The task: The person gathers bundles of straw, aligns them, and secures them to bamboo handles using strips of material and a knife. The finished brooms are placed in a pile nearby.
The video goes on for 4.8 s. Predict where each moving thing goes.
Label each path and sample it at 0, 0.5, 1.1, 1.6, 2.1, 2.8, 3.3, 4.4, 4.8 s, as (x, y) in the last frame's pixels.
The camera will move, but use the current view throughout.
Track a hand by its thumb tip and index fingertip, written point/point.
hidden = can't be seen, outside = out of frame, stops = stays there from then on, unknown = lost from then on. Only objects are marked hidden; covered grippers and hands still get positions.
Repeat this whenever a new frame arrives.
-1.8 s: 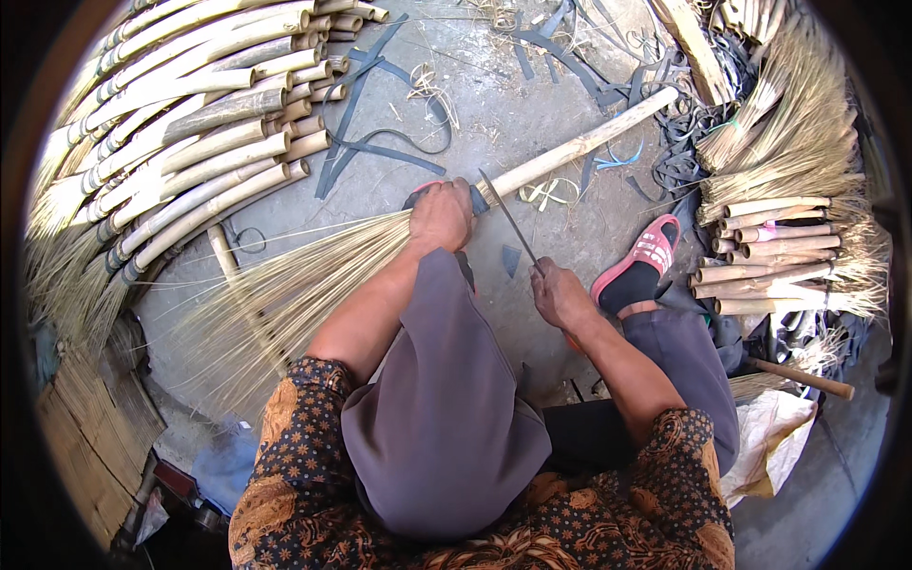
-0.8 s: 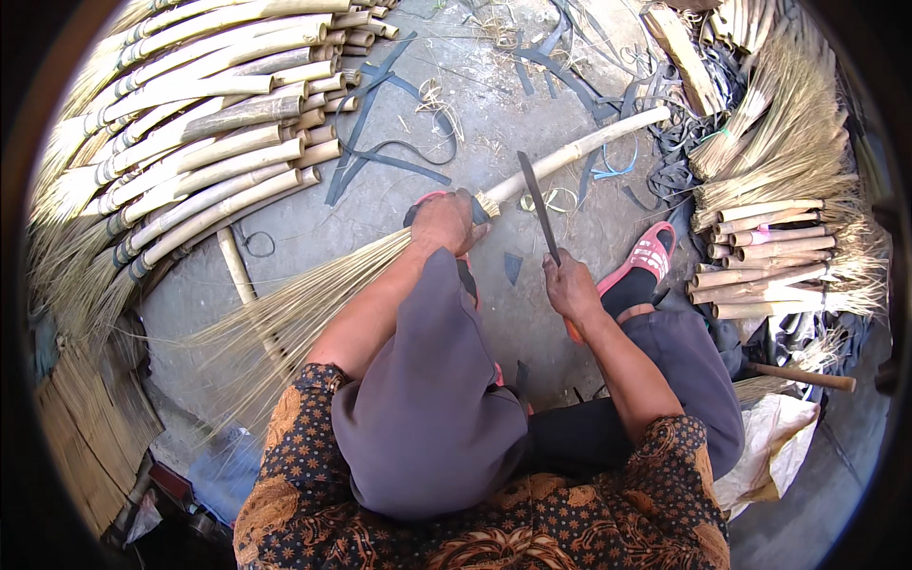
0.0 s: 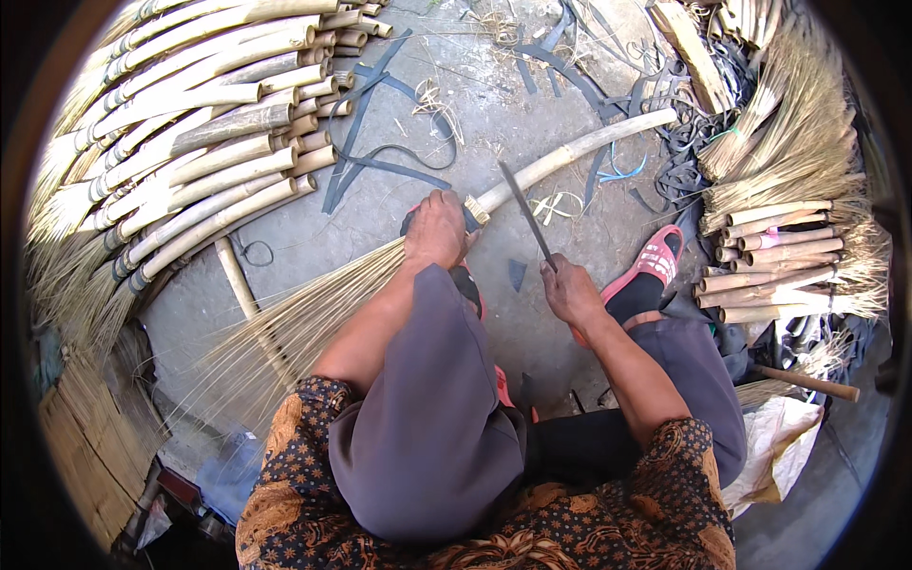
straw broom with bamboo handle: (467, 215) (464, 216) (471, 211) (463, 213) (485, 193) (483, 198) (479, 201) (521, 254) (504, 217)
red-handled knife: (546, 254) (533, 251) (537, 245) (557, 256) (544, 232) stops
dark rubber binding strip: hidden hidden hidden hidden (639, 208) (481, 204) (472, 208) (502, 260) (476, 200)
left hand: (476, 235)/(452, 206) (481, 235)/(456, 208) (488, 233)/(466, 203) (446, 264)/(422, 217) (467, 243)/(443, 199) (476, 239)/(440, 193) (476, 234)/(452, 202) (499, 295)/(496, 275) (490, 250)/(474, 221)
right hand: (541, 270)/(548, 270) (540, 270)/(546, 270) (538, 266)/(545, 270) (567, 273)/(578, 265) (641, 213)/(647, 205) (474, 206)/(478, 201) (477, 208)/(483, 203) (504, 239)/(503, 222) (487, 193)/(497, 211)

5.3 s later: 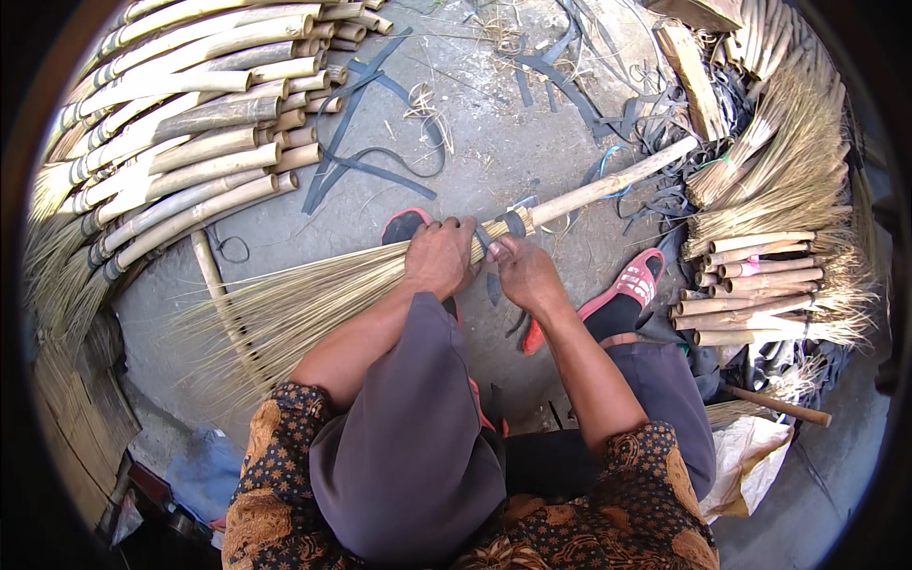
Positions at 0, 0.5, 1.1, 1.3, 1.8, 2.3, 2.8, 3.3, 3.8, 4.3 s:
straw broom with bamboo handle: (496, 229) (492, 225) (490, 224) (494, 227) (488, 220) (486, 215) (487, 219) (505, 253) (483, 222) (480, 227)
dark rubber binding strip: (484, 239) (486, 255) (481, 237) (481, 238) (478, 237) (489, 261) (486, 254) (483, 264) (468, 227) (474, 232)
left hand: (473, 259)/(464, 230) (468, 257)/(456, 232) (468, 267)/(458, 207) (470, 271)/(456, 229) (450, 239)/(445, 226) (457, 247)/(443, 218) (476, 251)/(446, 216) (497, 279)/(479, 263) (486, 254)/(454, 231) (481, 254)/(452, 226)
right hand: (491, 242)/(495, 260) (502, 289)/(499, 304) (485, 239)/(477, 245) (486, 237)/(482, 255) (484, 253)/(478, 268) (517, 318)/(507, 332) (517, 319)/(508, 330) (501, 274)/(499, 274) (508, 241)/(510, 221) (487, 219)/(496, 214)

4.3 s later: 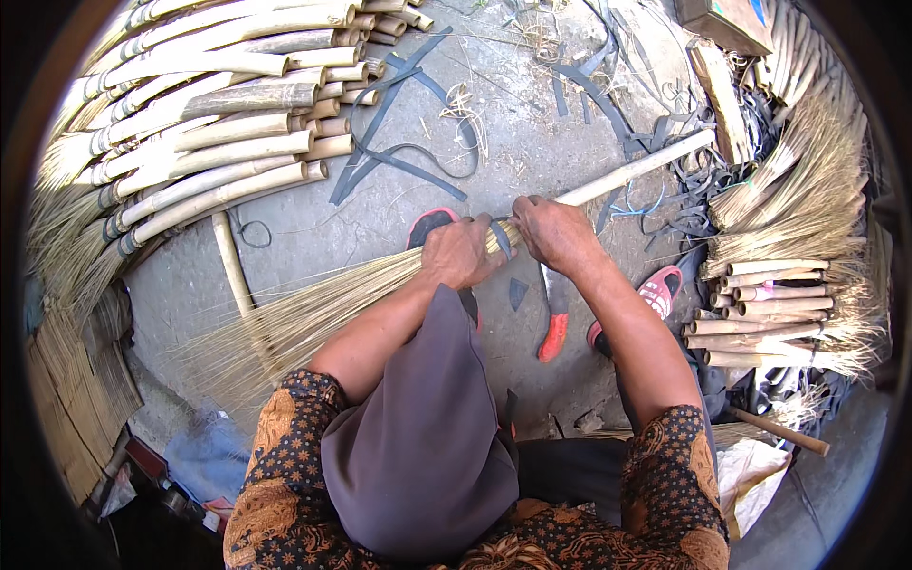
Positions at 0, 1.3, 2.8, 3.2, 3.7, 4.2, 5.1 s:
straw broom with bamboo handle: (507, 232) (502, 217) (366, 167) (586, 272) (584, 121) (298, 53) hidden
dark rubber binding strip: (502, 237) (494, 225) (372, 144) (588, 317) (597, 154) (286, 34) hidden
left hand: (507, 259)/(480, 229) (503, 243)/(469, 212) (325, 154)/(329, 91) (784, 485)/(656, 19) (853, 112)/outside unknown
right hand: (516, 225)/(525, 220) (509, 243)/(521, 236) (407, 230)/(495, 167) (499, 335)/(583, 264) (585, 291)/(617, 190) (554, 287)/(574, 278) (545, 199)/(546, 158)

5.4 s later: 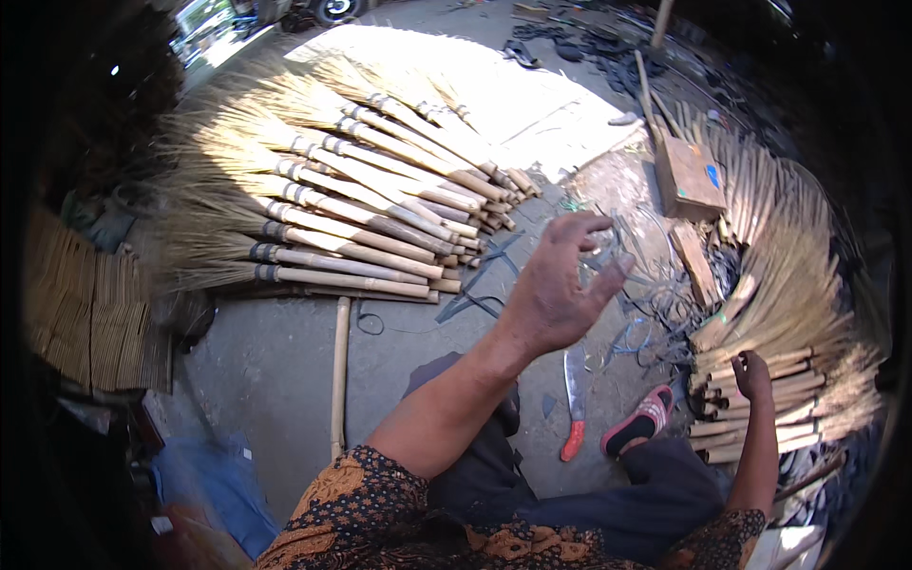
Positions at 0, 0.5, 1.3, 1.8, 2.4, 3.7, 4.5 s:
bundle of loose straw: hidden (708, 537) (695, 536) (695, 540) (716, 539) outside outside
left hand: (625, 267)/(602, 224) (546, 205)/(534, 187) (506, 208)/(481, 192) (518, 211)/(493, 196) (519, 212)/(498, 203) (577, 246)/(566, 236) (696, 568)/(748, 513)
right hand: (731, 360)/(739, 356) (664, 531)/(656, 537) (654, 540)/(652, 551) (662, 548)/(658, 554) (668, 549)/(663, 557) (685, 562)/outside (667, 566)/outside

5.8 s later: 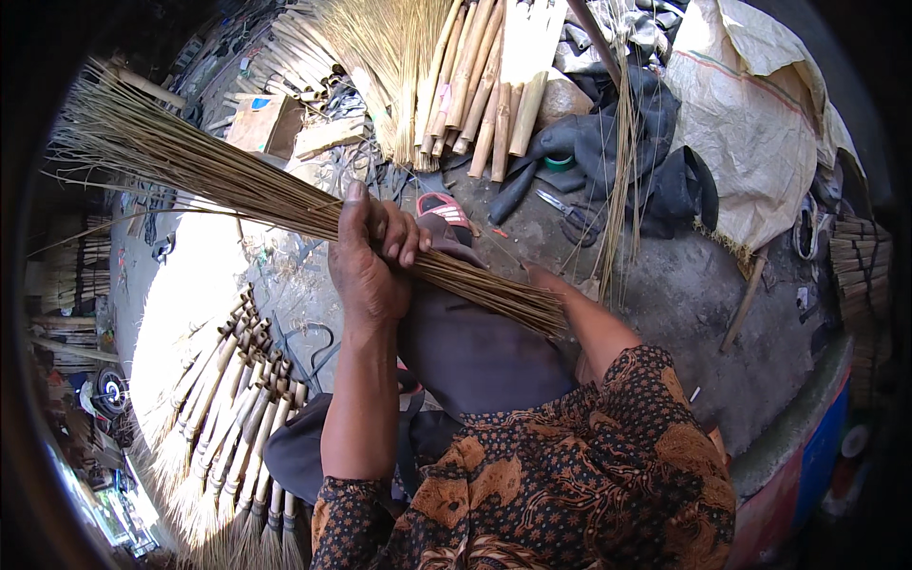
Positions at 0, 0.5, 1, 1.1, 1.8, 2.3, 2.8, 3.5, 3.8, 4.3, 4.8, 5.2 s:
bundle of loose straw: (299, 207) (246, 248) (182, 286) (165, 305) (234, 311) (288, 289) (304, 237) (305, 176) (230, 306) (221, 336) (214, 349) (212, 365)
single straw stalk: hidden hidden (437, 46) (300, 150) hidden hidden hidden hidden hidden hidden hidden hidden
left hand: (347, 181)/(373, 226) (263, 225)/(302, 213) (92, 315)/(116, 260) (91, 321)/(117, 258) (248, 322)/(259, 313) (313, 306)/(326, 320) (341, 300)/(350, 316) (419, 319)/(407, 307) (305, 306)/(322, 320) (286, 320)/(306, 327) (272, 325)/(294, 334) (226, 325)/(245, 339)
right hand: (511, 289)/(513, 264) (535, 292)/(536, 282) (491, 134)/(481, 122) (399, 164)/(378, 151) (303, 358)/(298, 340) (341, 351)/(328, 331) (366, 339)/(356, 320) (333, 306)/(331, 289) (358, 362)/(328, 313) (355, 359)/(361, 346) (355, 368)/(359, 354) (340, 242)/(315, 261)

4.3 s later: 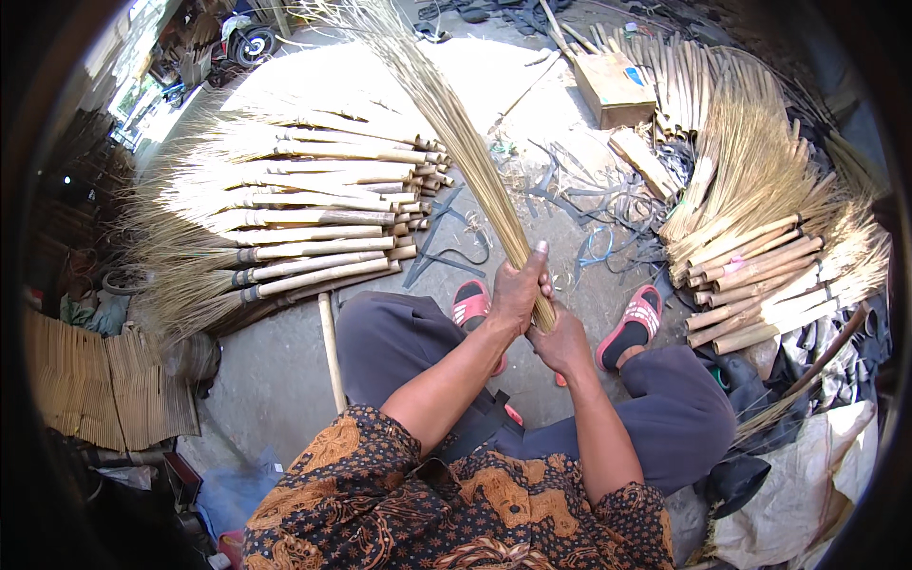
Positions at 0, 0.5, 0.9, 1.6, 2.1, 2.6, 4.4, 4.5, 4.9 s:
bundle of loose straw: (470, 164) (460, 165) (460, 177) (560, 125) (696, 118) (623, 167) (536, 104) (518, 101) (498, 160)
bamboo handle with thin straw tuft: hidden hidden (745, 239) (745, 239) (745, 239) (745, 239) (540, 148) (528, 154) (458, 215)
left hand: (542, 243)/(539, 263) (537, 232)/(537, 259) (519, 181)/(518, 213) (632, 198)/(632, 228) (677, 157)/(702, 187) (677, 259)/(677, 274) (540, 130)/(551, 144) (525, 137)/(540, 152) (431, 205)/(463, 203)
right hand: (528, 323)/(537, 320) (529, 334)/(536, 326) (657, 281)/(609, 248) (602, 310)/(627, 285) (676, 268)/(674, 267) (668, 304)/(672, 291) (575, 268)/(585, 269) (570, 271)/(580, 272) (517, 260)/(533, 255)

